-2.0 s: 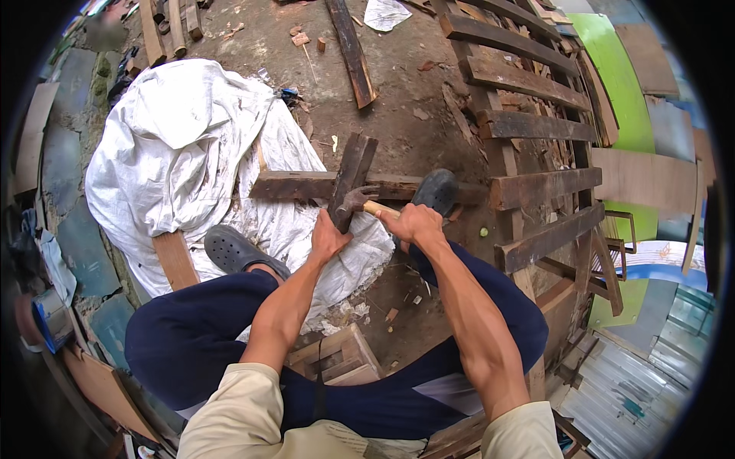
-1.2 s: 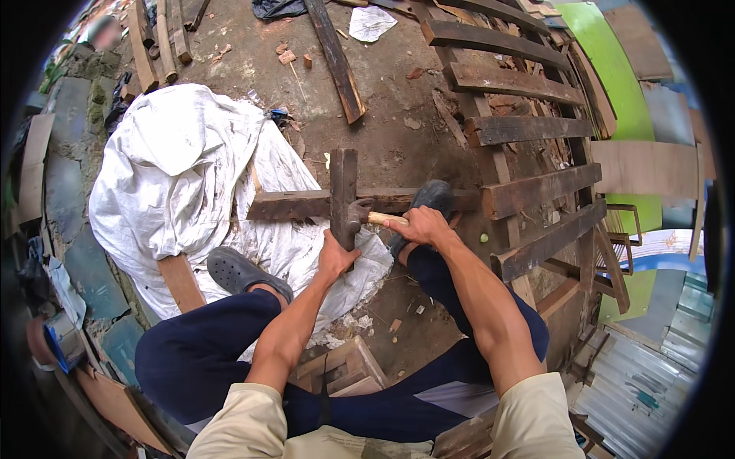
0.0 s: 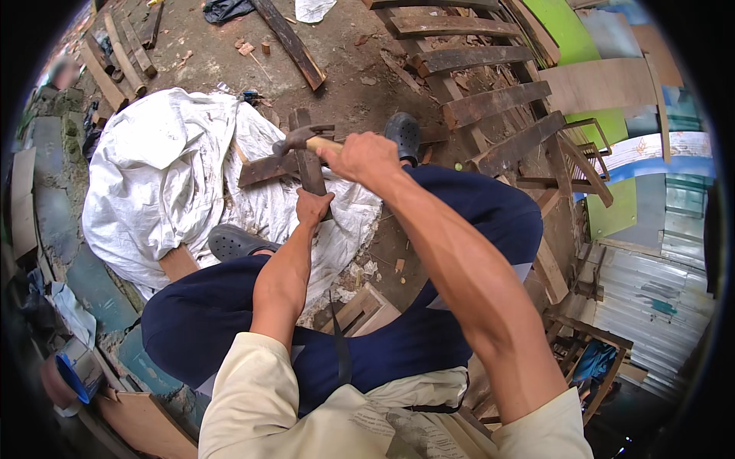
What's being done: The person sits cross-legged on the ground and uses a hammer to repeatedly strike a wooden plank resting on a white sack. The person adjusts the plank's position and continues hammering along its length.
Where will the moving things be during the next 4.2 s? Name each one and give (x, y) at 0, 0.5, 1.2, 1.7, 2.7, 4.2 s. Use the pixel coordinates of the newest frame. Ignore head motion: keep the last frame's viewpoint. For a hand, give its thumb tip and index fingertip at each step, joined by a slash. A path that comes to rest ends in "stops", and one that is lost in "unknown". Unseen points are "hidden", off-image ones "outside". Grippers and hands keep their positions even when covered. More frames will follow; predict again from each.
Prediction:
claw hammer with wooden handle: (317, 145) (372, 184) (385, 180) (359, 203) (364, 199) (369, 193)
short dark wooden block: (309, 164) (301, 177) (319, 233) stops
long wooden plank with splintered end: (339, 153) (339, 153) (339, 153) (339, 153) (334, 148) (298, 157)
left hand: (333, 195)/(303, 193) (318, 218)/(292, 216) (328, 153)/(331, 165) (319, 197)/(328, 200) (316, 127)/(312, 120) (258, 166)/(261, 155)
right hand: (320, 152)/(357, 156) (380, 180)/(392, 217) (397, 177)/(399, 215) (370, 199)/(365, 235) (362, 206)/(364, 231) (365, 199)/(368, 225)

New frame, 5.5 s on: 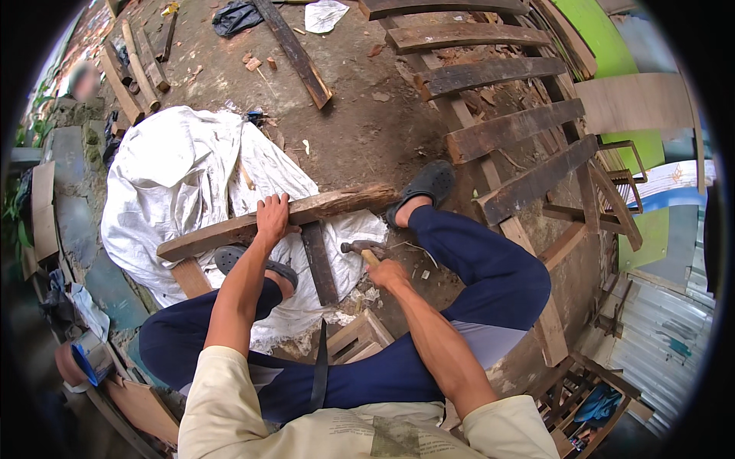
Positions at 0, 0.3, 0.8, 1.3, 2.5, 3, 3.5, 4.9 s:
claw hammer with wooden handle: (370, 257) (369, 255) (374, 228) (384, 224) (370, 167) (370, 176) (364, 207) (362, 207)
left hand: (298, 230)/(285, 200) (298, 229)/(287, 207) (283, 207)/(284, 186) (273, 212)/(283, 184) (296, 223)/(285, 203) (299, 223)/(289, 203) stops
right hand: (367, 268)/(381, 273) (370, 270)/(383, 270) (376, 253)/(391, 246) (382, 240)/(390, 251) (372, 191)/(382, 162) (371, 204)/(382, 174) (370, 234)/(377, 207) (361, 230)/(369, 203)

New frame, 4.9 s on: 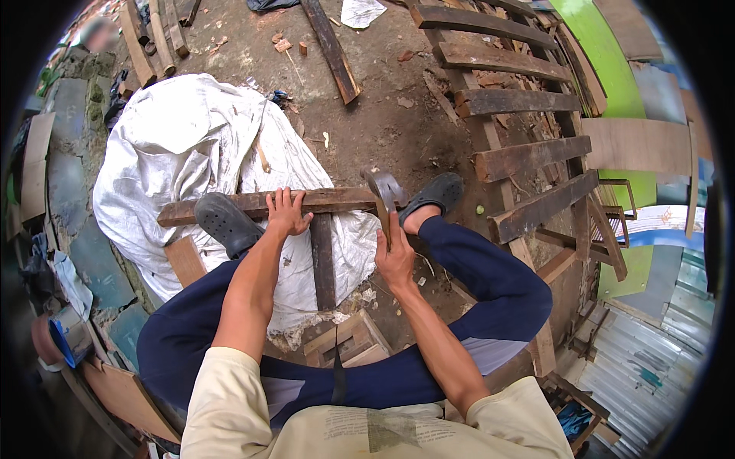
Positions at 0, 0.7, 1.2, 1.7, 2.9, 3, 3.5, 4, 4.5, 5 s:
claw hammer with wooden handle: (385, 209) (396, 202) (374, 206) (356, 216) (377, 233) (387, 250) (416, 239) (412, 243) (430, 213) (400, 169)
long wooden plank with splintered end: (283, 203) (285, 193) (282, 195) (284, 194) (286, 192) (288, 190) (292, 190) (295, 181) (299, 189) (300, 188)
left hand: (311, 215)/(300, 191) (309, 189)/(298, 179) (313, 189)/(303, 176) (313, 189)/(304, 175) (314, 192)/(299, 173) (314, 200)/(300, 173) (289, 168)/(277, 164) (289, 188)/(301, 168) (302, 199)/(304, 174) (304, 202)/(302, 174)
right hand: (379, 232)/(394, 206) (395, 224)/(407, 203) (386, 237)/(386, 210) (379, 241)/(362, 215) (407, 252)/(390, 227) (418, 270)/(401, 245) (431, 261)/(428, 238) (426, 263)/(423, 242) (439, 237)/(448, 223) (395, 186)/(405, 186)

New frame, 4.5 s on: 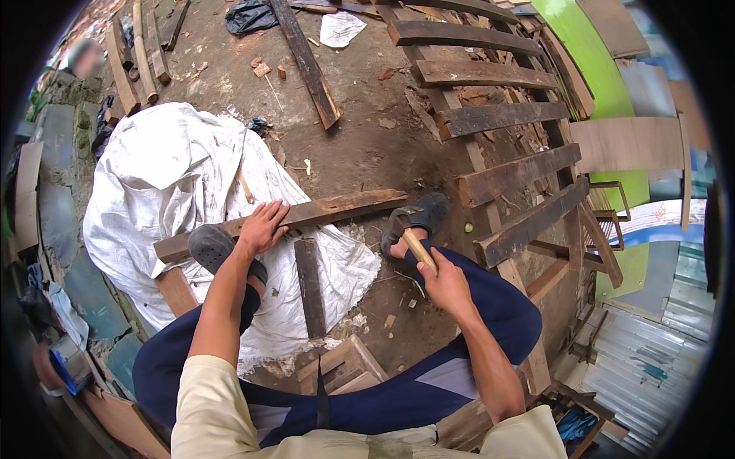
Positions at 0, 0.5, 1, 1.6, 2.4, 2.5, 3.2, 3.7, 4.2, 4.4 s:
claw hammer with wooden handle: (412, 241) (382, 195) (382, 195) (427, 208) (437, 227) (437, 224) (449, 216) (460, 216) (455, 218) (449, 218)
long wooden plank with splintered end: (281, 219) (283, 218) (281, 219) (282, 212) (285, 265) (285, 264) (283, 237) (280, 239) (268, 246) (261, 247)
left hand: (285, 229)/(286, 204) (288, 232)/(285, 204) (278, 236)/(281, 206) (265, 225)/(276, 199) (319, 254)/(293, 254) (318, 253)/(293, 252) (316, 215)/(287, 203) (267, 260)/(270, 233) (266, 266)/(264, 234) (300, 263)/(292, 225)
right hand: (423, 265)/(432, 249) (377, 213)/(388, 212) (373, 212)/(384, 208) (434, 231)/(436, 233) (444, 263)/(440, 262) (446, 262)/(441, 260) (457, 253)/(453, 251) stops

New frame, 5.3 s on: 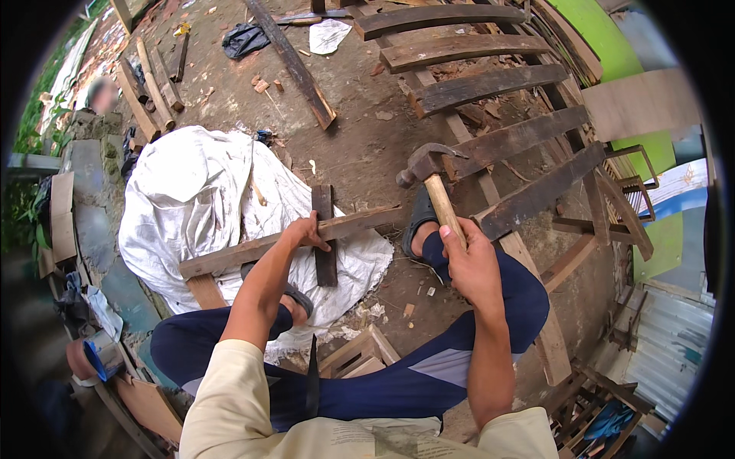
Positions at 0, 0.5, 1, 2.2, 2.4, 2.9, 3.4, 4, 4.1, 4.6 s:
claw hammer with wooden handle: (438, 195) (435, 195) (426, 200) (397, 202) (383, 210) (375, 219) (376, 218) (379, 203) (381, 198) (383, 192)
left hand: (329, 242)/(315, 210) (336, 209)/(316, 220) (333, 207)/(313, 220) (324, 241)/(307, 228) stops
right hand: (447, 228)/(449, 227) (443, 229)/(447, 229) (436, 233)/(442, 229) (400, 225)/(411, 220) (380, 230)/(394, 221) (371, 237)/(383, 218) (378, 233)/(389, 216) (378, 227)/(390, 203) (377, 226)/(390, 200) (371, 219)/(385, 194)

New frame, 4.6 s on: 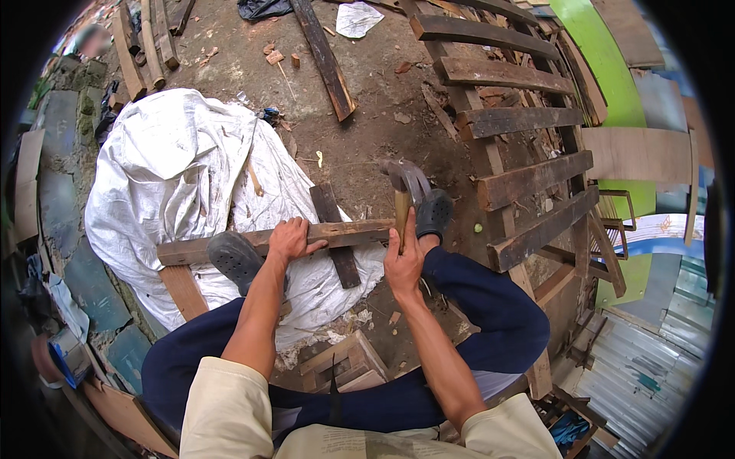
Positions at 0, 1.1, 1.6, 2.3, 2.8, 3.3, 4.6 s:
claw hammer with wooden handle: (403, 204) (381, 222) (401, 223) (424, 216) (399, 219) (381, 219) (426, 177)
left hand: (325, 243)/(301, 229) (328, 250)/(305, 232) (327, 249)/(303, 231) (326, 248)/(303, 230) (327, 249)/(303, 232) (326, 251)/(302, 232) (313, 252)/(295, 225)
right hand: (386, 231)/(404, 206) (382, 242)/(392, 221) (394, 229)/(407, 221) (406, 234)/(430, 220) (390, 241)/(406, 220) (383, 235)/(394, 213) (419, 200)/(434, 186)

